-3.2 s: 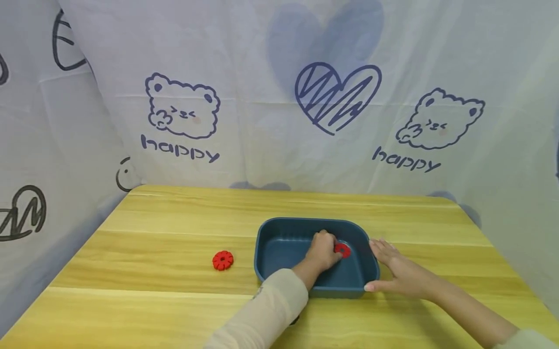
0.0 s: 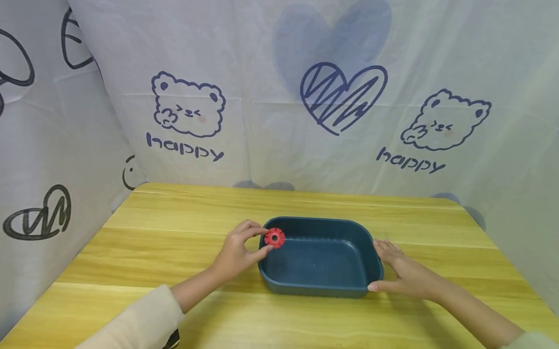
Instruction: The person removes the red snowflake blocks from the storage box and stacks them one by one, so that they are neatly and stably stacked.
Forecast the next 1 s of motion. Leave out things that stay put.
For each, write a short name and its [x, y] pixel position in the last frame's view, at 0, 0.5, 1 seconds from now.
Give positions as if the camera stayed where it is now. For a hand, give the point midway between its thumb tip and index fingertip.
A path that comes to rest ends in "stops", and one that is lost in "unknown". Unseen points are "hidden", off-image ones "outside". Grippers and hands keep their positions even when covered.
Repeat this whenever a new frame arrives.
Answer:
red snowflake block: [274, 238] [254, 239] hidden
left hand: [269, 238] [251, 239] unknown

